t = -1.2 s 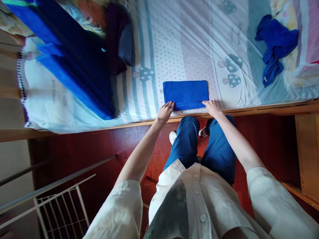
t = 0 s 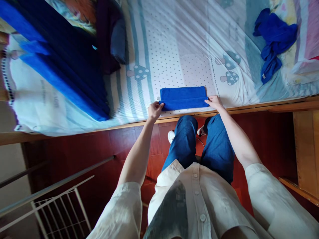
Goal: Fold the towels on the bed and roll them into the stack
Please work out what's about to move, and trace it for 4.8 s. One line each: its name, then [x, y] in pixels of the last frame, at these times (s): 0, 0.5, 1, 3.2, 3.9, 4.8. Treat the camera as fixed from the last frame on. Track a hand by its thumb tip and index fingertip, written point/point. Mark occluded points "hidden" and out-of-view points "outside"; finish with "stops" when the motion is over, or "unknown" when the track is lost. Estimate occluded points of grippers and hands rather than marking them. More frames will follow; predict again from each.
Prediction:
royal blue towel: [183, 98] [183, 98] [183, 99] [184, 102] [182, 101] [118, 60]
left hand: [163, 104]/[161, 106] [163, 105]/[161, 107] [163, 105]/[161, 105] [162, 100]/[162, 102] [167, 103]/[163, 99] [116, 72]/[105, 62]

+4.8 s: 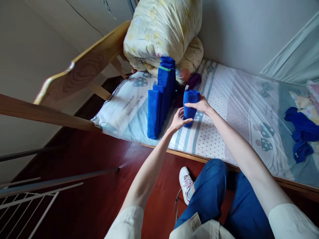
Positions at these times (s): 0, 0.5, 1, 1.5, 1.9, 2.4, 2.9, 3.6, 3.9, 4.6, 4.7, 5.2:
royal blue towel: [190, 106] [185, 91] [182, 94] stops
blue towel with pink mark: [302, 146] [302, 146] [302, 146] [302, 146] [302, 146] [302, 146] [299, 146] outside outside outside outside outside
left hand: [192, 116]/[186, 106] [188, 107]/[183, 102] [187, 109]/[183, 104] [187, 115]/[175, 105] [210, 157]/[217, 153] [207, 152]/[210, 150] [205, 153]/[209, 149] [206, 179]/[212, 172] [288, 223]/[282, 194] unknown
right hand: [183, 104]/[187, 101] [175, 89]/[180, 86] [175, 92]/[180, 91] [183, 103]/[197, 89] [230, 147]/[234, 142] [284, 165]/[285, 160] [292, 161]/[291, 157] outside unknown

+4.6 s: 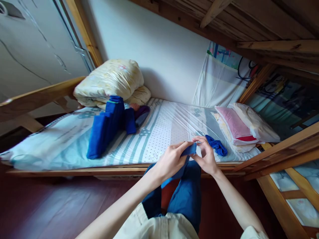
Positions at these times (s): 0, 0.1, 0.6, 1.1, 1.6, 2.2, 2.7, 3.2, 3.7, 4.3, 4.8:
blue towel with pink mark: [181, 163] [180, 165] [151, 155] [145, 150] [122, 137] [145, 140] [163, 156] [166, 143] [170, 143] [171, 131] [171, 141]
left hand: [184, 151]/[196, 146] [183, 150]/[192, 146] [154, 117]/[155, 120] [133, 95]/[134, 97] [70, 60]/[75, 66] [91, 119]/[80, 117] [114, 139]/[105, 138] [109, 135]/[101, 134] [132, 123]/[127, 125] [131, 132]/[130, 134] [128, 157]/[133, 158]
right hand: [186, 154]/[190, 143] [179, 161]/[181, 152] [167, 168]/[169, 164] [158, 159]/[160, 155] [176, 181]/[181, 177] [217, 144]/[215, 145] [221, 147]/[220, 149] [224, 144]/[225, 147] [214, 137]/[215, 137] [205, 140]/[204, 139] [204, 154]/[201, 154]

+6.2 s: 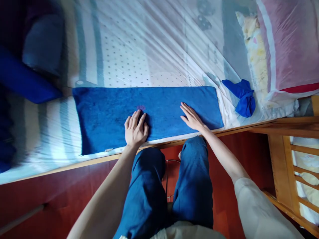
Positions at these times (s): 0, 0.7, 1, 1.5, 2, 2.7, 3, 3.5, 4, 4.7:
blue towel with pink mark: [152, 116] [154, 113] [154, 113] [154, 113] [154, 113] [154, 113] [154, 113] [154, 113] [154, 113] [161, 111]
left hand: [147, 124]/[148, 114] [159, 119]/[161, 108] [100, 131]/[105, 119] [146, 118]/[147, 106] [111, 103]/[103, 90] [125, 109]/[119, 97] [125, 109]/[119, 97] [105, 133]/[97, 121] [125, 146]/[131, 135] [162, 88]/[166, 86]
right hand: [178, 119]/[174, 108] [182, 108]/[181, 98] [169, 112]/[169, 101] [170, 113]/[170, 103] [170, 114]/[170, 103] [184, 101]/[183, 92] [203, 95]/[206, 87] [216, 121]/[215, 113] [171, 142]/[173, 139] [165, 136]/[165, 137]

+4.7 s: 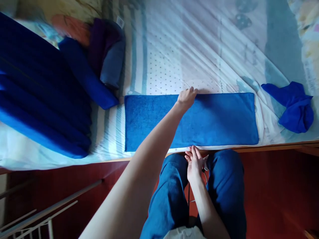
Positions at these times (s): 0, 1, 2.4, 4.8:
blue towel with pink mark: [192, 120] [201, 128] hidden [190, 119]
left hand: [193, 96]/[196, 93] [197, 85]/[200, 81] unknown
right hand: [192, 146]/[192, 145] [200, 153]/[198, 156] unknown

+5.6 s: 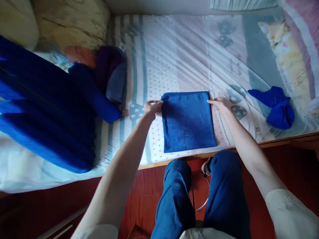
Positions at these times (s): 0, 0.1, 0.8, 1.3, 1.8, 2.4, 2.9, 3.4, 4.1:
blue towel with pink mark: [188, 121] [188, 121] [188, 119] [187, 118] [187, 118] [187, 118] [187, 118] [187, 129] [186, 125]
left hand: [165, 104]/[157, 103] [164, 100]/[156, 99] [167, 92]/[161, 88] [183, 109]/[181, 97] [190, 130]/[188, 119] [175, 153]/[173, 139] [169, 146]/[177, 138] [166, 158]/[174, 149] [165, 142]/[164, 147]

